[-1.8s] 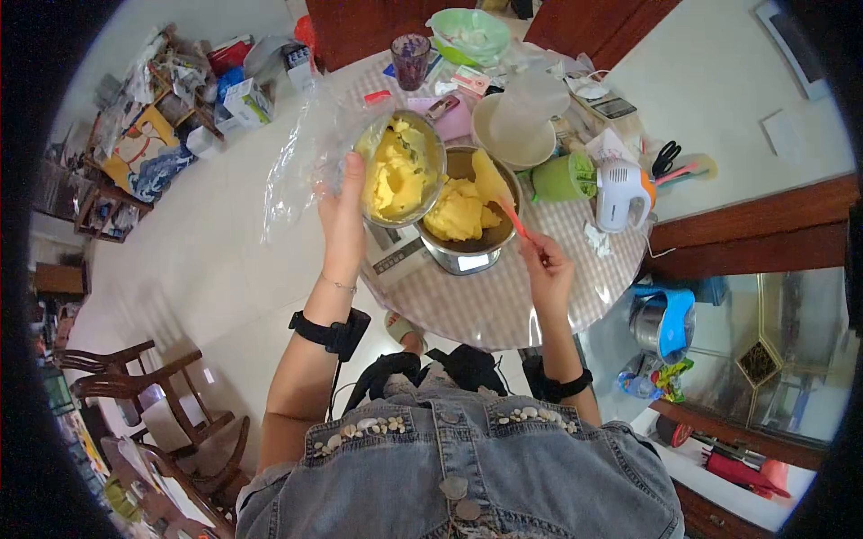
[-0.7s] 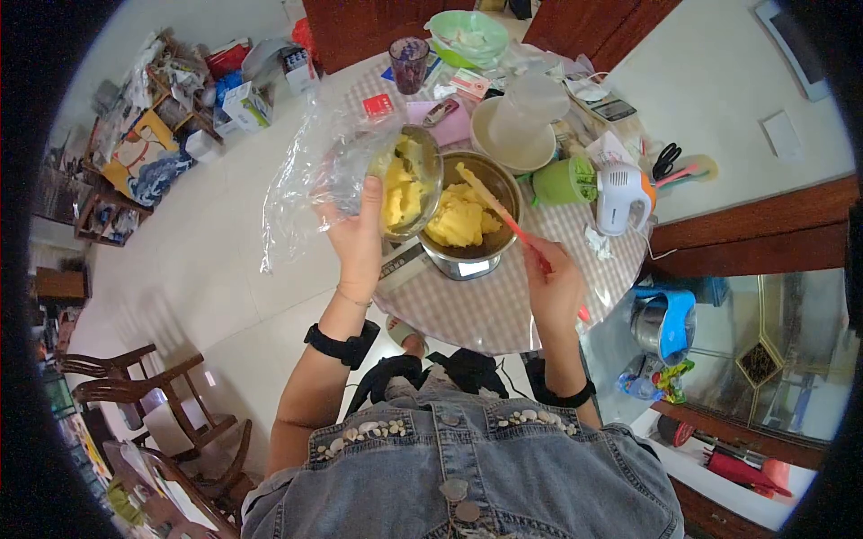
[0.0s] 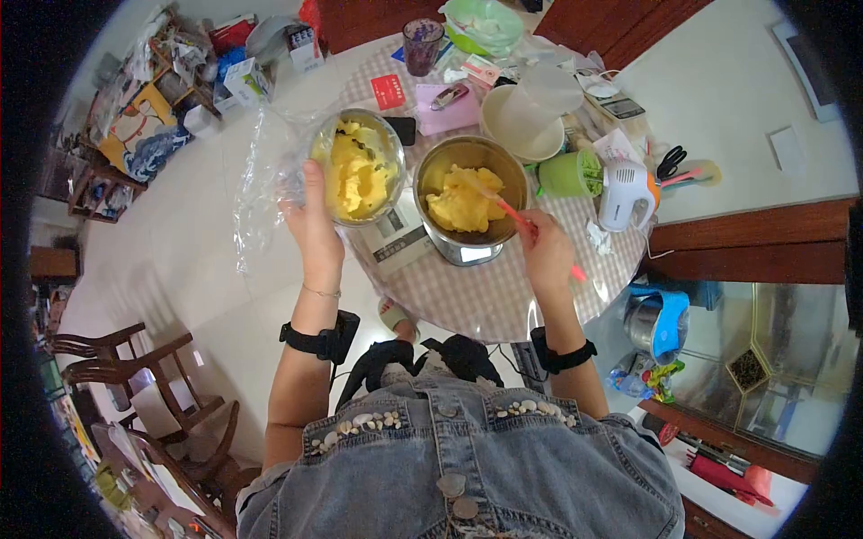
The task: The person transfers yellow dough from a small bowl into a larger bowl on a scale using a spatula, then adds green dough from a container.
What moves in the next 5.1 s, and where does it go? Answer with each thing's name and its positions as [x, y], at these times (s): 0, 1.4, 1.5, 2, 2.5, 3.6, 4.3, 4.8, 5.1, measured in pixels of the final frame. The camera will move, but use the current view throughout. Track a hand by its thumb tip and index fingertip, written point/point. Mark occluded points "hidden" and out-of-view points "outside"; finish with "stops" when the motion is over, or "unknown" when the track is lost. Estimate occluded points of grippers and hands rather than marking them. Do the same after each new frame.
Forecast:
small steel bowl of yellow dough with plastic wrap: [357, 166] [356, 172] [357, 173] [355, 174] [366, 172] [393, 192] [392, 195] [386, 193] [391, 187]
spatula with pink handle: [514, 216] [497, 226] [500, 224] [533, 216] [542, 216] [469, 240] [447, 276] [470, 258] [483, 232]
left hand: [310, 165]/[304, 164] [305, 170]/[297, 175] [307, 171]/[299, 172] [308, 172]/[296, 171] [319, 166]/[308, 164] [335, 177]/[342, 171] [323, 192]/[344, 182] [320, 187]/[353, 174] [329, 174]/[354, 167]
right hand: [526, 224]/[528, 216] [510, 237]/[508, 229] [513, 232]/[510, 225] [544, 227]/[543, 216] [555, 234]/[552, 223] [485, 253]/[479, 233] [464, 277]/[448, 277] [494, 279]/[477, 268] [506, 258]/[501, 235]

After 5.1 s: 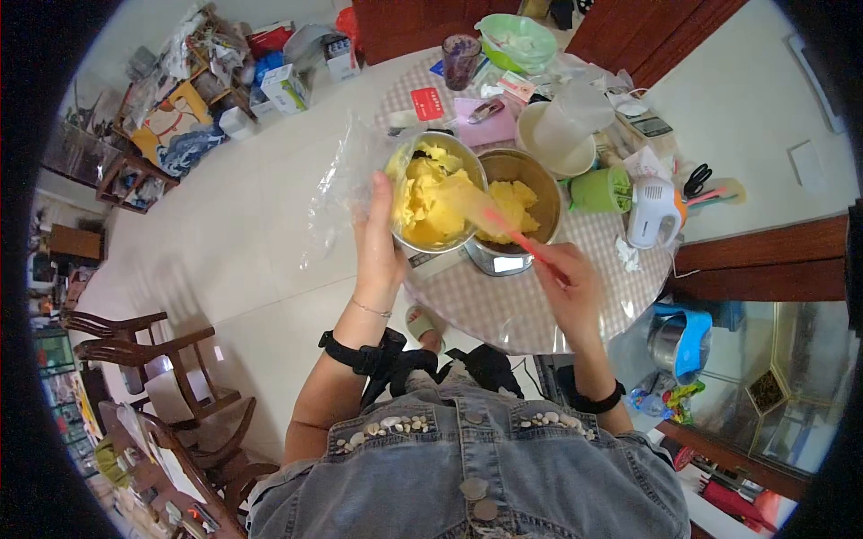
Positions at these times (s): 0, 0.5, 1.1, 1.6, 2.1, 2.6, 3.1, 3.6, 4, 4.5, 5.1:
small steel bowl of yellow dough with plastic wrap: [434, 191] [440, 178] [444, 182] [443, 191] [418, 183] [405, 190] [406, 197] [403, 206] [414, 218] [419, 221] [407, 217]
spatula with pink handle: [519, 240] [525, 269] [550, 219] [533, 248] [569, 241] [553, 232] [566, 227] [573, 230] [556, 219] [541, 230] [534, 242]
left hand: [377, 174]/[398, 171] [393, 165]/[372, 160] [432, 168]/[389, 142] [441, 178]/[391, 148] [381, 169]/[350, 163] [362, 177]/[341, 171] [362, 181]/[341, 188] [358, 192]/[346, 203] [373, 200]/[362, 212] [382, 203]/[365, 219] [368, 202]/[354, 220]
right hand: [540, 265]/[536, 243] [548, 295]/[536, 269] [583, 255]/[573, 223] [556, 262]/[535, 238] [567, 277]/[564, 253] [569, 256]/[565, 236] [573, 250]/[572, 235] [587, 244]/[588, 231] [562, 225]/[565, 218] [547, 233]/[548, 227] [552, 252]/[547, 250]

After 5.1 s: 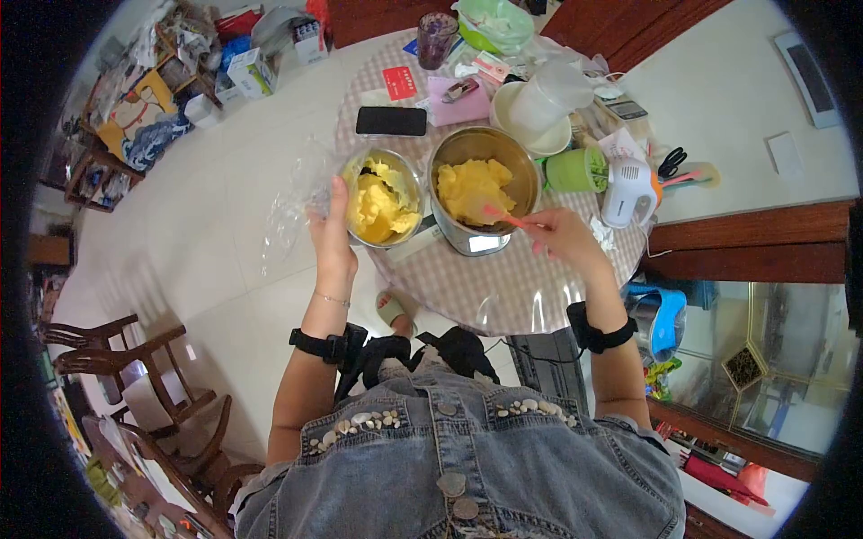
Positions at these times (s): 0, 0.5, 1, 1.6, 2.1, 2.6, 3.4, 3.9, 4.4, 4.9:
small steel bowl of yellow dough with plastic wrap: [380, 197] [398, 216] [394, 212] [388, 202] [394, 198] [391, 200] [395, 200] [397, 200] [401, 196] [382, 198]
spatula with pink handle: [512, 221] [507, 228] [514, 226] [536, 207] [528, 210] [553, 217] [551, 207] [559, 202] [482, 263] [483, 266]
left hand: [341, 181]/[324, 202] [356, 200]/[349, 207] [347, 200]/[350, 200] [336, 190]/[350, 191] [343, 181]/[355, 183] [342, 185]/[349, 186] [347, 186]/[336, 200] [348, 182]/[346, 190] [339, 189]/[357, 186] [328, 191]/[328, 198]
right hand: [531, 230]/[525, 228] [515, 230]/[513, 227] [527, 229]/[517, 232] [554, 221]/[541, 215] [542, 223]/[535, 211] [565, 224]/[562, 216] [579, 229]/[577, 212] [585, 224]/[583, 205] [504, 273]/[492, 265] [506, 274]/[499, 267]

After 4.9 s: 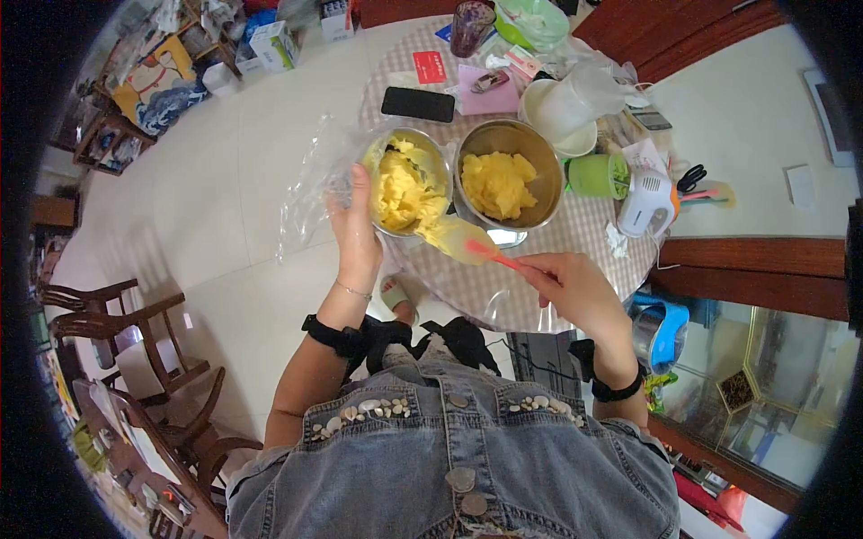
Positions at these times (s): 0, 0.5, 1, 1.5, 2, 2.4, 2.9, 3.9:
small steel bowl of yellow dough with plastic wrap: [407, 182] [397, 173] [368, 167] [394, 184] [388, 190] [386, 183] [364, 178] [364, 176]
spatula with pink handle: [506, 261] [464, 229] [484, 266] [437, 211] [456, 205] [457, 204] [435, 242] [483, 208]
left hand: [354, 168]/[349, 176] [344, 162]/[349, 173] [317, 162]/[332, 165] [335, 167]/[360, 166] [326, 172]/[361, 171] [327, 167]/[361, 165] [304, 170]/[343, 163] [300, 172]/[339, 165]
right hand: [528, 272]/[521, 264] [497, 258]/[481, 230] [512, 285]/[497, 260] [459, 246]/[452, 217] [482, 245]/[473, 216] [485, 246]/[474, 214] [472, 270]/[452, 247] [504, 239]/[500, 215]

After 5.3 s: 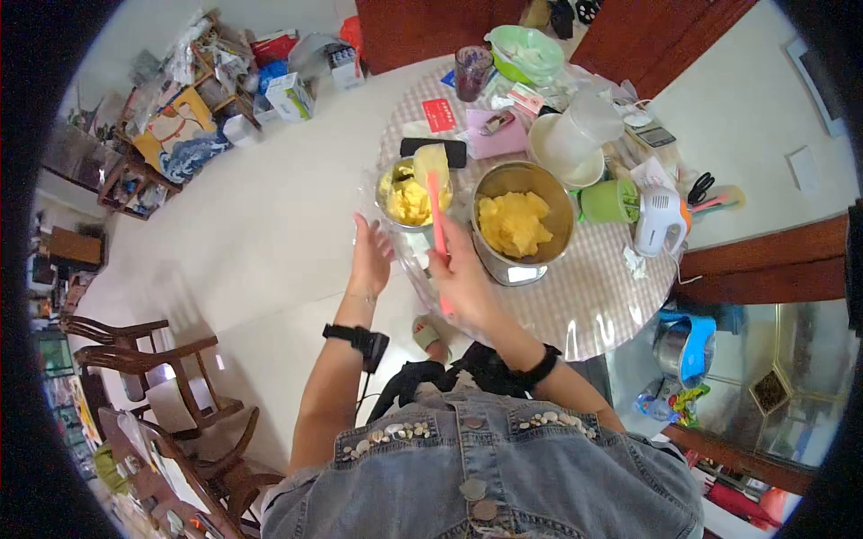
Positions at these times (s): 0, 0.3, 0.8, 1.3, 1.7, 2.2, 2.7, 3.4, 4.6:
spatula with pink handle: [437, 220] [418, 190] [405, 210] stops
large steel mixing bowl: [522, 213] [522, 213] [522, 213] [522, 213] [525, 212] [557, 243] [598, 295] [615, 295] [615, 295]
white and orange hand mixer: [661, 221] [661, 221] [661, 221] [661, 221] [661, 221] [661, 221] [660, 217] [664, 226] [733, 234]
left hand: [356, 214]/[380, 224] [377, 258]/[406, 258] [384, 263]/[391, 253] [384, 268]/[361, 244] [482, 221]/[485, 227] [524, 245]/[510, 252] [572, 295]/[556, 300] [630, 240]/[614, 180] [630, 240]/[613, 189]
right hand: [434, 254]/[436, 222] [405, 225]/[411, 195] [413, 262]/[418, 229] [558, 308]/[554, 300] [617, 308]/[614, 299] [690, 292]/[688, 286] [675, 236]/[684, 220] [675, 247]/[672, 223] [743, 265]/[743, 235]

